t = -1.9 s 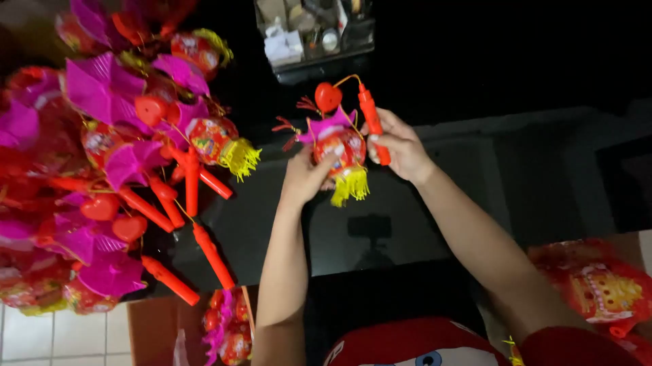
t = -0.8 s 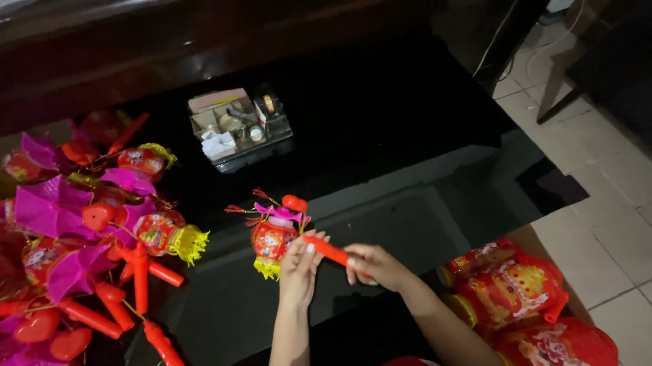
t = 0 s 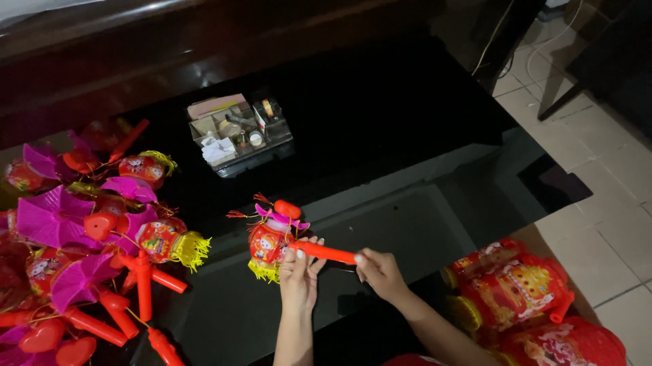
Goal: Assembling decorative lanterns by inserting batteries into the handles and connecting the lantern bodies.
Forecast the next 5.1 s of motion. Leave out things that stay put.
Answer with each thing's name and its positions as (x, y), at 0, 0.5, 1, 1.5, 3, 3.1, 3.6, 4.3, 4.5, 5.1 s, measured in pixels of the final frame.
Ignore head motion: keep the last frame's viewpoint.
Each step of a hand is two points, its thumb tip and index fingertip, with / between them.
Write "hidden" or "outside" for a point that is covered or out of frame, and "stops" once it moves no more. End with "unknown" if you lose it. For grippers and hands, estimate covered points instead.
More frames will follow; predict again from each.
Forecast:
red plastic handle tube: (330, 253) (332, 252) (336, 257) (339, 259) (326, 275) (317, 287) (308, 291) (315, 221) (346, 201) (326, 229)
blue and white battery: hidden hidden hidden hidden hidden hidden hidden (317, 257) (312, 250) (315, 227)
left hand: (302, 251)/(306, 240) (301, 249)/(306, 237) (306, 251)/(311, 240) (304, 250)/(309, 241) (297, 242)/(310, 240) (299, 239)/(310, 237) (304, 236)/(316, 235) (300, 234)/(319, 231) (293, 233)/(308, 229) (300, 213)/(316, 209)
right hand: (358, 257)/(359, 273) (358, 259)/(356, 273) (357, 262)/(348, 258) (351, 272)/(352, 256) (337, 287)/(328, 290) (316, 303)/(308, 303) (300, 304)/(291, 298) (307, 198)/(308, 191) (353, 179)/(349, 179) (319, 238)/(320, 216)

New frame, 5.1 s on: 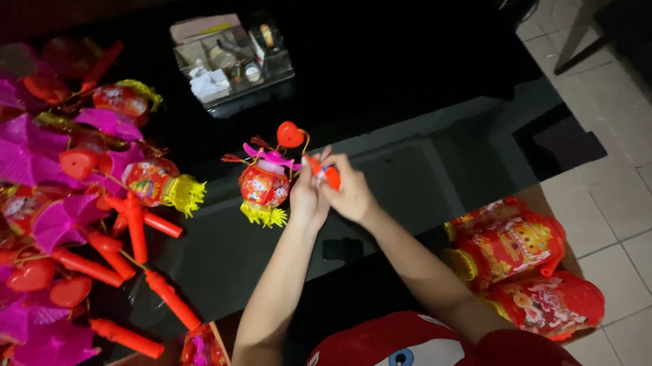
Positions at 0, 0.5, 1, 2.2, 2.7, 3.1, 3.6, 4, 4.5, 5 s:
red plastic handle tube: (331, 177) (340, 159) (354, 178) (341, 180) (337, 182) stops
blue and white battery: (320, 174) (325, 157) (311, 150) stops
left hand: (304, 159)/(321, 155) (316, 163)/(321, 155) (313, 162)/(316, 159) (302, 162)/(310, 153) (305, 163)/(308, 152) stops
right hand: (323, 185)/(325, 163) (332, 166)/(331, 144) (366, 177)/(358, 167) (343, 190)/(353, 182) (345, 190)/(348, 181) (349, 188)/(344, 190) (340, 193)/(344, 183) (353, 187)/(351, 193) (347, 191)/(351, 196) (342, 189)/(347, 185)

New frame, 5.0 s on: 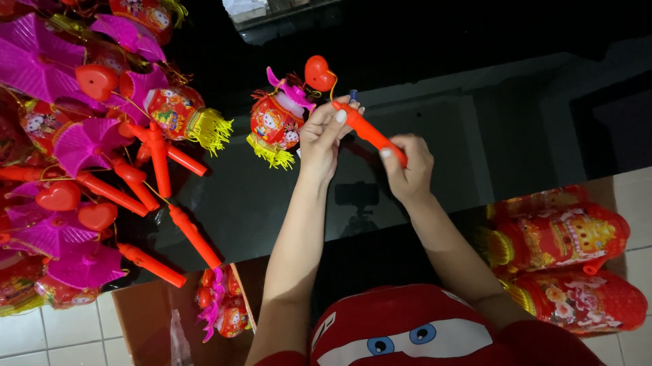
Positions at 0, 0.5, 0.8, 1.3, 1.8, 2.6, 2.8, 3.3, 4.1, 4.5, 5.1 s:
red lantern with pink roof and yellow tassel: (277, 120) (277, 120) (277, 120) (277, 120) (277, 120) (341, 134) (343, 127) (362, 126) (387, 118) (388, 134) (387, 141)
red plastic handle tube: (374, 136) (377, 139) (375, 140) (380, 140) (381, 142) (391, 81) (392, 84) (429, 62) (455, 69) (440, 83) (447, 84)
left hand: (345, 113)/(347, 98) (351, 116)/(352, 100) (355, 118)/(355, 102) (362, 121)/(360, 103) (367, 127)/(363, 110) (352, 190)/(298, 114) (342, 178)/(313, 118) (366, 186)/(324, 128) (313, 176)/(316, 175) (315, 180)/(293, 146) (345, 199)/(342, 192)
right hand: (384, 148)/(389, 143) (370, 154)/(392, 138) (375, 151)/(384, 145) (375, 149)/(385, 140) (376, 149)/(385, 140) (407, 105)/(380, 80) (413, 81)/(358, 55) (432, 83)/(407, 62) (477, 74)/(443, 63) (469, 81)/(428, 73) (472, 84)/(435, 77)

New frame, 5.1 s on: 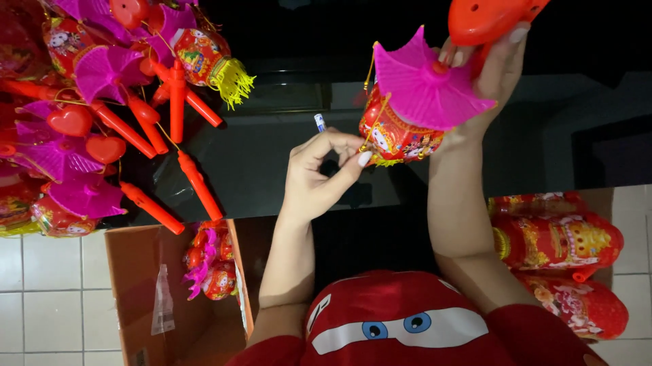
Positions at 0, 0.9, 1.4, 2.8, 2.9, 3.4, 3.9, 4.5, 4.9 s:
red lantern with pink roof and yellow tassel: (413, 110) (384, 117) (311, 97) (342, 120) (319, 140) (169, 182) (169, 146) (179, 255) (179, 255)
red plastic handle tube: (491, 46) (482, 36) (416, 70) (401, 112) (369, 126) (194, 163) (215, 144) hidden hidden
left hand: (366, 155)/(365, 147) (392, 187)/(335, 77) (283, 119)/(301, 82) (294, 118)/(308, 88) (267, 145)/(284, 110) (151, 187)/(146, 168) (166, 157)/(143, 163) (168, 205)/(126, 208) (204, 91)/(153, 65)
right hand: (517, 46)/(479, 39) (480, 57)/(451, 40) (417, 87)/(390, 82) (349, 145)/(367, 91) (333, 164)/(348, 84) (178, 176)/(182, 170) (178, 172)/(203, 146) (246, 166)/(230, 146) (213, 84)/(218, 17)

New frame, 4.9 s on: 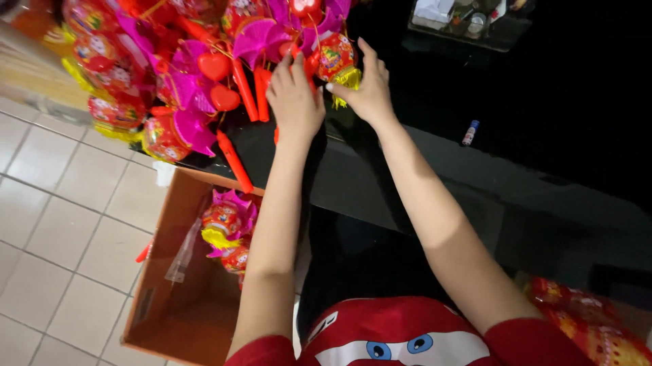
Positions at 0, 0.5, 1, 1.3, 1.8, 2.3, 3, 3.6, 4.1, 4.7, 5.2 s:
red lantern with pink roof, heart and handle: hidden outside (338, 7) (462, 139) (624, 150) (616, 159) outside (628, 176) (594, 194) (577, 181) (497, 196)
left hand: (320, 90)/(298, 56) (288, 28)/(280, 19) outside (444, 21)/outside (530, 171)/(544, 144) (524, 208)/(522, 166) (530, 237)/(514, 218) (459, 152)/(466, 139) (483, 146)/(486, 140) (488, 176)/(496, 130) (461, 176)/(467, 153)
right hand: (330, 87)/(361, 40) (340, 83)/(376, 39) (416, 77)/(459, 17) (431, 183)/(471, 55) (496, 186)/(619, 107) (479, 191)/(573, 128) (512, 184)/(631, 126) (506, 195)/(619, 116) (495, 211)/(581, 132) (488, 233)/(575, 139) (522, 209)/(517, 189)

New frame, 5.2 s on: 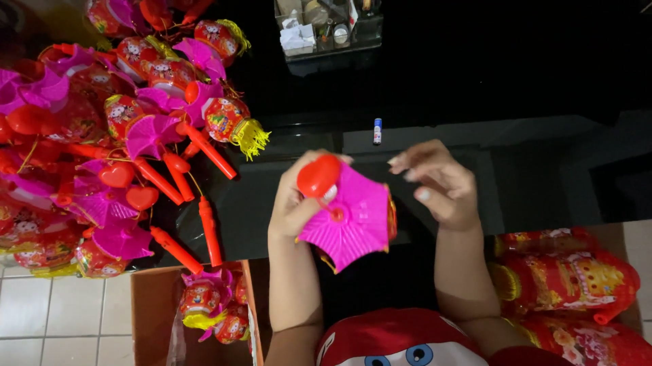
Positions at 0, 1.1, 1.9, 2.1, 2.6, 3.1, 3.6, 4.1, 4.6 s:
red lantern with pink roof, heart and handle: (346, 216) (339, 192) (355, 152) (357, 148) (375, 133) (403, 126) (385, 131) (365, 136) (392, 136)
left hand: (340, 193)/(343, 168) (313, 157)/(313, 119) (327, 128)/(314, 107) (324, 126)/(309, 107) (339, 122)/(328, 107) (375, 153)/(342, 98) (373, 137)/(355, 109) (354, 132)/(340, 109) (364, 162)/(336, 106)
right hand: (415, 195)/(407, 177) (409, 176)/(404, 150) (395, 176)/(395, 177) (374, 208)/(413, 151) (371, 186)/(416, 135) (420, 148)/(401, 123) (371, 179)/(365, 154) (380, 201)/(380, 174) (397, 167)/(405, 117)

